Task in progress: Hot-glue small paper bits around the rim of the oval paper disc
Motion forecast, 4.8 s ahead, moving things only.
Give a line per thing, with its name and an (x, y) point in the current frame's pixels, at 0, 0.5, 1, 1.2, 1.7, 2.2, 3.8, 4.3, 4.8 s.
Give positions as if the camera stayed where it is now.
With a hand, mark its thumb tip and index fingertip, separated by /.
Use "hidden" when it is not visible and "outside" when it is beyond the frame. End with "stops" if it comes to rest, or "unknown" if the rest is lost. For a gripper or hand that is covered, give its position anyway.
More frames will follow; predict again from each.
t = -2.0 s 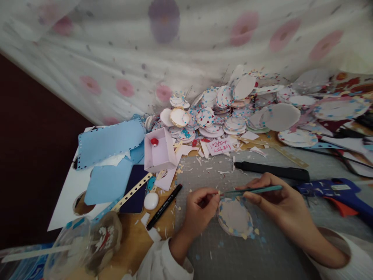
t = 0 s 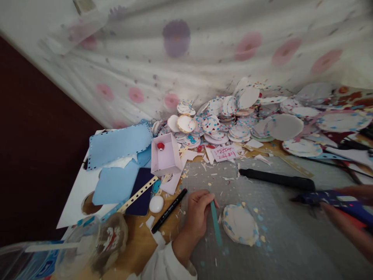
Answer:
teal tweezers: (215, 220) (218, 225) (220, 226) (221, 227) (223, 227) (223, 227) (218, 222) (257, 240) (289, 224)
blue hot glue gun: hidden hidden (319, 184) (277, 187) (269, 192) (267, 193) hidden (342, 206) (342, 206)
tiny cream paper bit: (221, 193) (216, 190) (218, 191) (220, 192) (222, 193) (222, 193) (214, 187) (226, 188) (241, 190)
left hand: (215, 193)/(215, 208) (221, 198)/(220, 215) (223, 200)/(223, 217) (225, 202)/(225, 219) (227, 203)/(226, 222) (229, 203)/(226, 223) (220, 196)/(219, 210) (241, 201)/(238, 228) (249, 192)/(243, 220)

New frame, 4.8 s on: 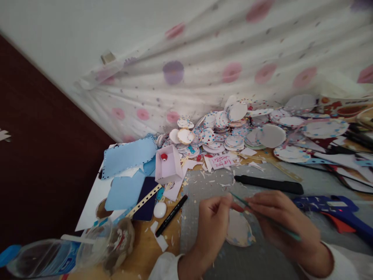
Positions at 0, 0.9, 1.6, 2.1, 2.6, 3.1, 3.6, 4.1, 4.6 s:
teal tweezers: (263, 217) (250, 197) (251, 200) (256, 198) (255, 205) (269, 189) (270, 192) (270, 190) (265, 196)
dark blue smartphone: (146, 198) (146, 198) (146, 198) (146, 198) (146, 198) (146, 198) (150, 191) stops
oval paper disc with decorated rim: (238, 229) (238, 228) (238, 228) (238, 227) (237, 227) (222, 227) stops
tiny cream paper bit: (227, 191) (225, 203) (226, 204) hidden hidden hidden hidden hidden hidden
left hand: (231, 192)/(230, 217) (227, 222)/(231, 232) (226, 222)/(231, 232) (225, 222)/(229, 232) (227, 221)/(229, 232) (192, 199)/(198, 207) (153, 193)/(147, 186) (156, 192)/(141, 181) (156, 192)/(141, 182)
right hand: (254, 205)/(254, 205) (241, 198)/(244, 201) (241, 201)/(243, 203) (245, 198)/(246, 201) (243, 205)/(243, 205) (258, 191)/(263, 193) (258, 192)/(263, 192) (258, 192)/(262, 191) (251, 196)/(256, 195)

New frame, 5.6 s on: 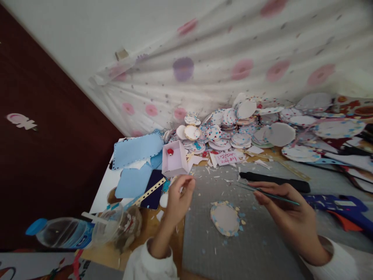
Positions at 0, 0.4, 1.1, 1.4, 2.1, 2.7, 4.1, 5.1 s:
teal tweezers: (270, 194) (266, 199) (262, 198) (261, 184) (247, 173) (242, 178) (260, 188) (256, 194)
tiny light blue paper bit: hidden hidden hidden hidden hidden (221, 176) (221, 181) (225, 184)
left hand: (193, 179)/(194, 181) (200, 175)/(196, 194) (195, 174)/(193, 193) (196, 174)/(194, 193) (196, 172)/(196, 194) (196, 171)/(196, 193) (219, 180)/(220, 182) (227, 186)/(225, 189)
right hand: (256, 192)/(263, 195) (251, 195)/(252, 198) (249, 194)/(249, 198) (249, 180)/(249, 184) (234, 172)/(240, 175) (228, 178)/(233, 178) (245, 183)/(249, 187) (244, 190)/(253, 196)

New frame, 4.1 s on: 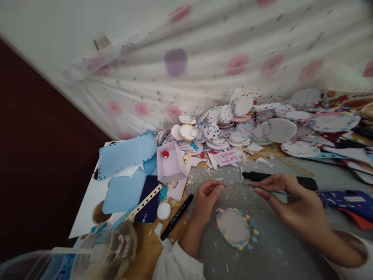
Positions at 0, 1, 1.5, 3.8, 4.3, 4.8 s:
teal tweezers: (274, 192) (269, 198) (267, 197) (215, 213) (222, 216) (222, 217)
blue hot glue gun: (347, 203) (347, 203) (347, 203) (302, 169) (281, 182) (273, 184)
tiny light blue paper bit: (226, 185) (232, 189) (232, 189) (217, 184) (226, 188) (227, 189)
left hand: (224, 184)/(224, 186) (234, 190)/(231, 193) (234, 192)/(232, 194) (219, 193)/(212, 200) (230, 201)/(220, 207) (232, 203)/(221, 209)
right hand: (256, 186)/(261, 190) (255, 194)/(266, 201) (254, 193)/(265, 201) (285, 180)/(300, 176) (269, 187)/(277, 182) (266, 189)/(271, 183)

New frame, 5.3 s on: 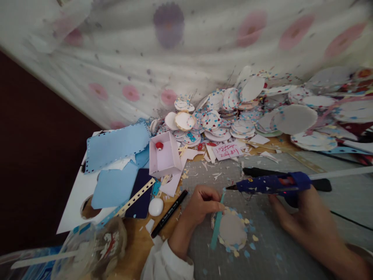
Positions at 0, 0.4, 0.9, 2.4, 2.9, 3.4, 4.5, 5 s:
teal tweezers: (217, 221) (217, 221) (218, 221) (218, 222) (208, 216) (225, 231) (283, 196) (267, 195)
blue hot glue gun: (278, 186) (277, 186) (278, 186) (275, 188) (306, 195) (356, 207) stops
tiny light blue paper bit: (224, 190) (224, 190) (224, 190) (224, 190) (213, 181) hidden (240, 204) (235, 207)
left hand: (227, 205)/(215, 210) (227, 206)/(216, 211) (228, 206)/(216, 211) (228, 208)/(217, 209) (214, 197)/(209, 202) (223, 203)/(207, 214) (233, 211)/(232, 218) (232, 209)/(233, 216)

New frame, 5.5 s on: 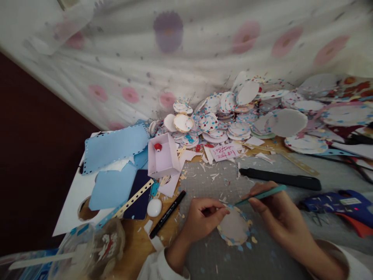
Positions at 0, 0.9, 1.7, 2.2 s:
teal tweezers: (261, 195) (259, 204) (281, 195) (287, 198)
left hand: (229, 209)/(229, 216) (227, 209)/(229, 214) (226, 209)/(228, 214) (178, 194)/(182, 185)
right hand: (251, 197)/(250, 198) (249, 204)/(247, 205) (261, 194)/(265, 192) (264, 194)/(274, 194)

